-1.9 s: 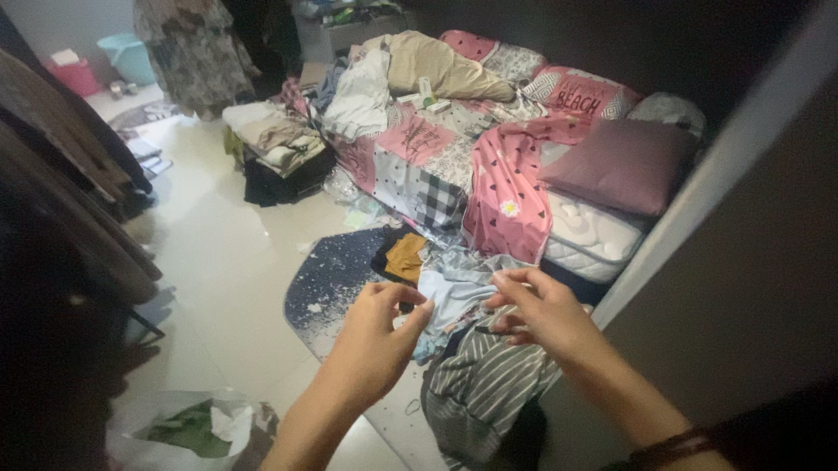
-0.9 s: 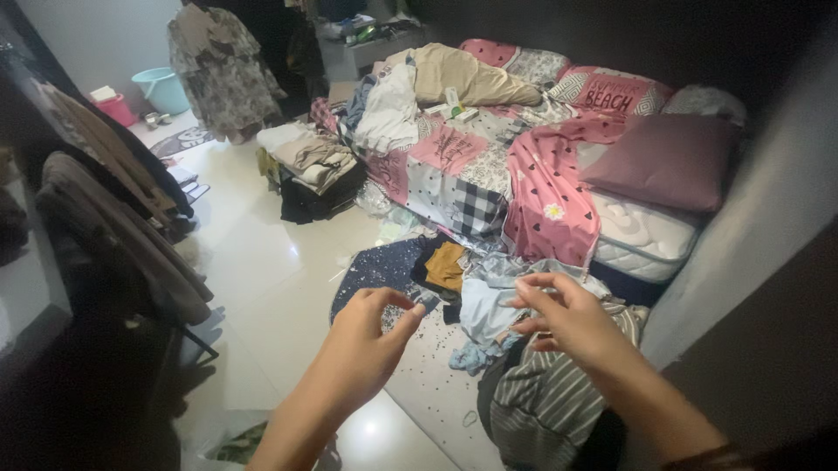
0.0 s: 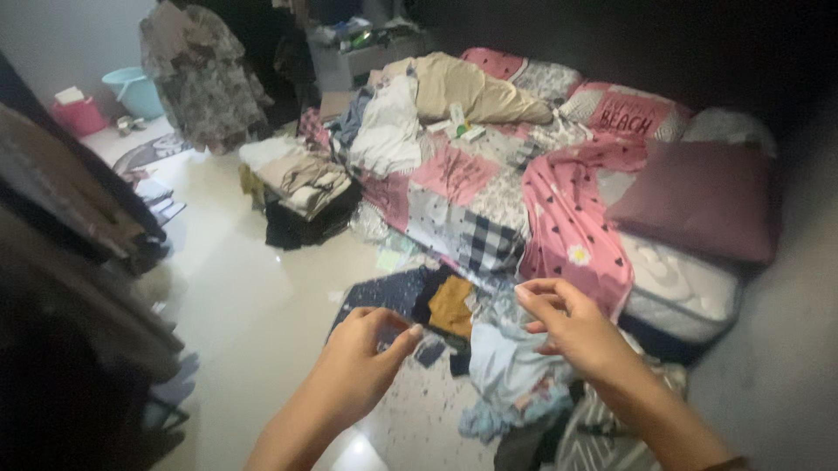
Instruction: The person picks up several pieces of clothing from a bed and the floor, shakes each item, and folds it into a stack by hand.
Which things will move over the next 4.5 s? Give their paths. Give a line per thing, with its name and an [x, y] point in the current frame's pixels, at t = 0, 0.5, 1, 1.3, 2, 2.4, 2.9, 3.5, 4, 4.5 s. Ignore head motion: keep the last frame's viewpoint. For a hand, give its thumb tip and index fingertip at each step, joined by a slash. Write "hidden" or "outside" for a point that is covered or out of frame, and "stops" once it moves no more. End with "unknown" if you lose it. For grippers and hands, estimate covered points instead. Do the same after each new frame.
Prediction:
grey-blue satin garment: [508, 366] [508, 366] [508, 366] [508, 366] [508, 366] [508, 366] [508, 366] [508, 366] [508, 366] [551, 337]
left hand: [417, 333]/[406, 338] [447, 203]/[437, 213] [457, 164]/[451, 171] [452, 148]/[449, 150] [497, 154]/[493, 140] [538, 132]/[536, 132] [547, 130]/[544, 132] [564, 141]/[561, 144] [575, 169]/[574, 170] [566, 238]/[569, 241]
right hand: [525, 296]/[521, 296] [500, 199]/[504, 204] [486, 170]/[493, 178] [496, 161]/[504, 168] [543, 156]/[557, 162] [584, 148]/[588, 156] [599, 145]/[596, 152] [620, 139]/[617, 148] [634, 204]/[630, 209] [567, 281]/[573, 287]

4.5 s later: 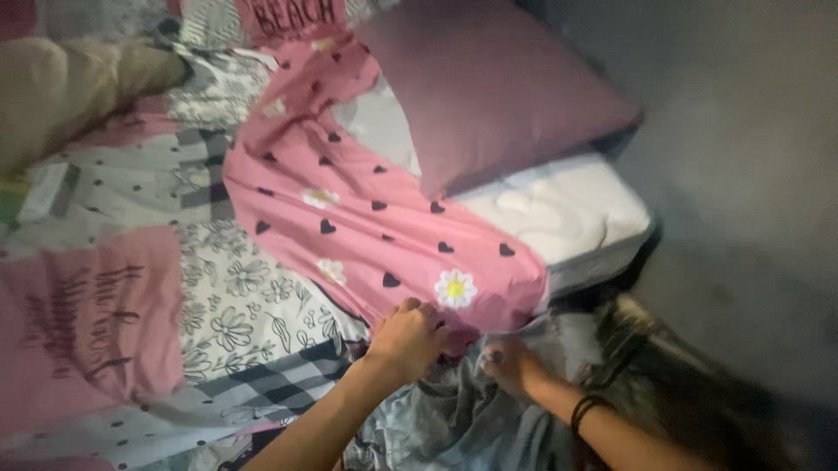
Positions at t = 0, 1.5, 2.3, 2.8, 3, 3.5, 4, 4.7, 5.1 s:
grey-blue satin garment: [491, 399] outside hidden hidden hidden hidden hidden hidden hidden
left hand: [442, 346]/[444, 336] outside unknown

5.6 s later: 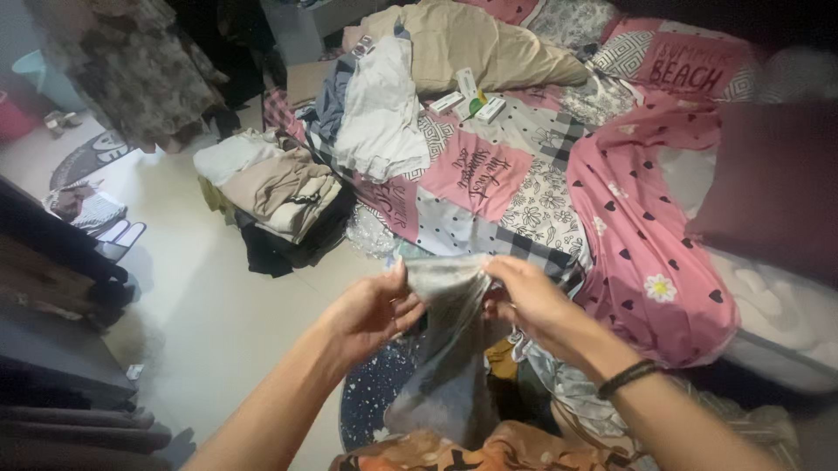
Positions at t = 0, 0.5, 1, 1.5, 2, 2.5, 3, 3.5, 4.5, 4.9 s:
grey-blue satin garment: [443, 347] [435, 368] [434, 366] [412, 365] [405, 359] [428, 363] [412, 377] [404, 374] [406, 365] [410, 346]
left hand: [402, 267]/[409, 278] [424, 278]/[427, 334] [396, 296]/[403, 306] [379, 282]/[387, 288] [355, 279]/[383, 285] [424, 301]/[425, 320] [402, 380]/[430, 425] [328, 352]/[346, 336] [360, 312]/[360, 266] [326, 324]/[314, 334]
right hand: [486, 263]/[470, 274] [433, 287]/[438, 310] [439, 305]/[450, 327] [409, 395]/[424, 407] [431, 394]/[442, 398] [436, 321]/[428, 295] [397, 318]/[405, 314] [453, 307]/[489, 307] [431, 321]/[438, 305] [486, 214]/[482, 207]

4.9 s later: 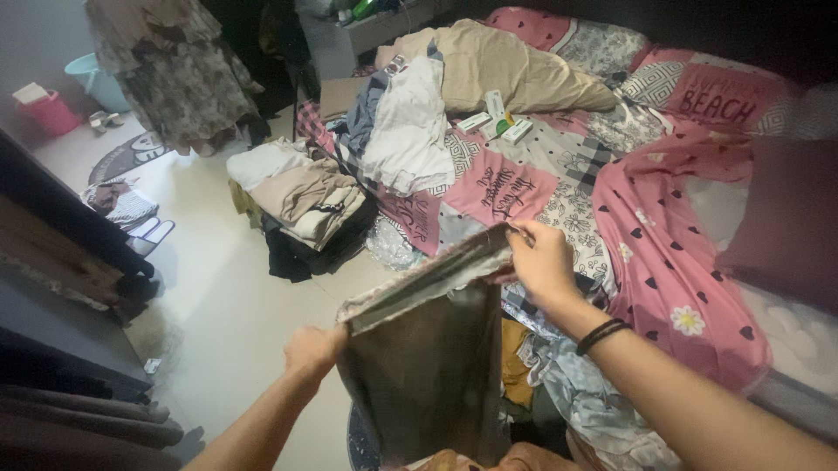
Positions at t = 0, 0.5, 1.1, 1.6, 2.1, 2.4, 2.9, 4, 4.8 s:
grey-blue satin garment: [426, 360] [445, 377] [449, 369] [453, 385] [476, 389] [470, 388] [432, 437] [469, 419] [470, 447]
left hand: [343, 332]/[330, 342] [387, 355]/[378, 362] [340, 304]/[324, 315] [438, 311]/[429, 309] [430, 420]/[408, 422] [389, 411]/[376, 409] [383, 345]/[373, 333] [333, 398]/[348, 372] [329, 421]/[317, 430]
right hand: [509, 233]/[504, 226] [556, 248]/[551, 256] [534, 294]/[527, 283] [464, 313]/[460, 267] [521, 269]/[506, 253] [552, 259]/[545, 248] [443, 365]/[443, 314] [611, 259]/[612, 262] [576, 302]/[588, 303]

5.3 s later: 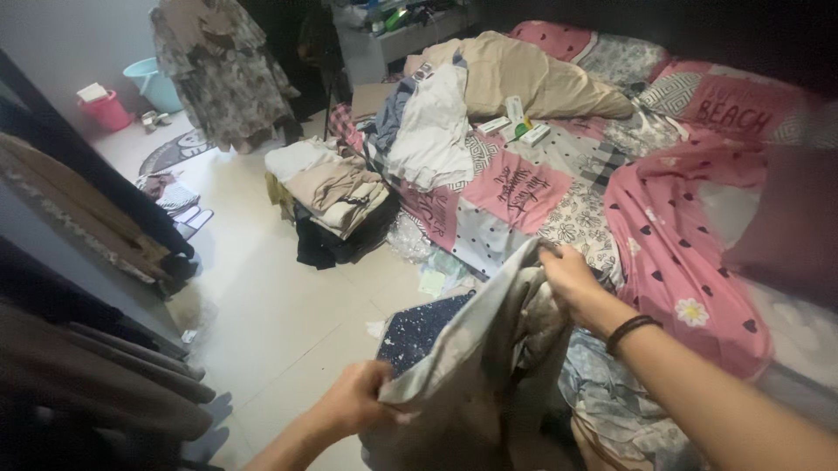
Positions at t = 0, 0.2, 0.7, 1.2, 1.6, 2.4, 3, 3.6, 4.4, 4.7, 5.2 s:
grey-blue satin garment: [484, 366] [469, 359] [478, 369] [455, 375] [457, 377] [508, 358] [534, 345] [514, 347] [521, 321] [508, 333] [514, 323]
left hand: [405, 420]/[389, 395] [391, 385]/[365, 361] [389, 362]/[386, 362] [413, 303]/[428, 268] [439, 307]/[424, 295] [502, 290]/[513, 294] [527, 252]/[527, 247] [501, 314]/[497, 309] [422, 382]/[420, 366] [382, 354]/[381, 353] [361, 366]/[371, 357]
right hand: [543, 250]/[540, 259] [545, 251]/[547, 269] [566, 255]/[563, 269] [457, 300]/[451, 292] [471, 299]/[480, 300] [537, 266]/[546, 268] [542, 268]/[555, 273] [523, 258]/[524, 256] [585, 205]/[587, 201] [597, 225]/[601, 225] [602, 210]/[604, 210]

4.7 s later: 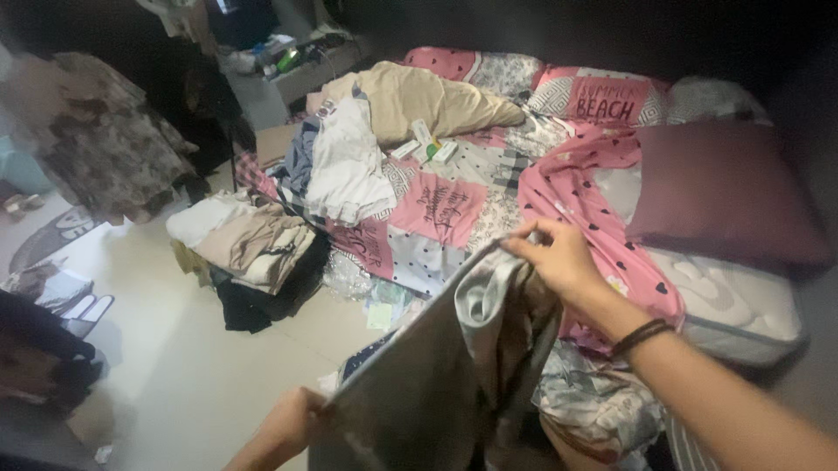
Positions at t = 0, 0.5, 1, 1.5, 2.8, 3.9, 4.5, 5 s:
grey-blue satin garment: [452, 366] [457, 352] [461, 358] [445, 353] [436, 390] [434, 403] [441, 406] [442, 407]
left hand: [331, 421]/[330, 420] [313, 438]/[323, 424] [300, 434]/[295, 441] [389, 257]/[395, 273] [401, 310]/[409, 316] [406, 351]/[416, 329] [390, 347]/[392, 343] [408, 317]/[407, 343]
right hand: [507, 246]/[511, 244] [508, 230]/[511, 229] [524, 221]/[526, 221] [486, 237]/[485, 240] [465, 322]/[441, 302] [456, 328]/[436, 325] [455, 332]/[441, 335] [470, 317]/[470, 322]

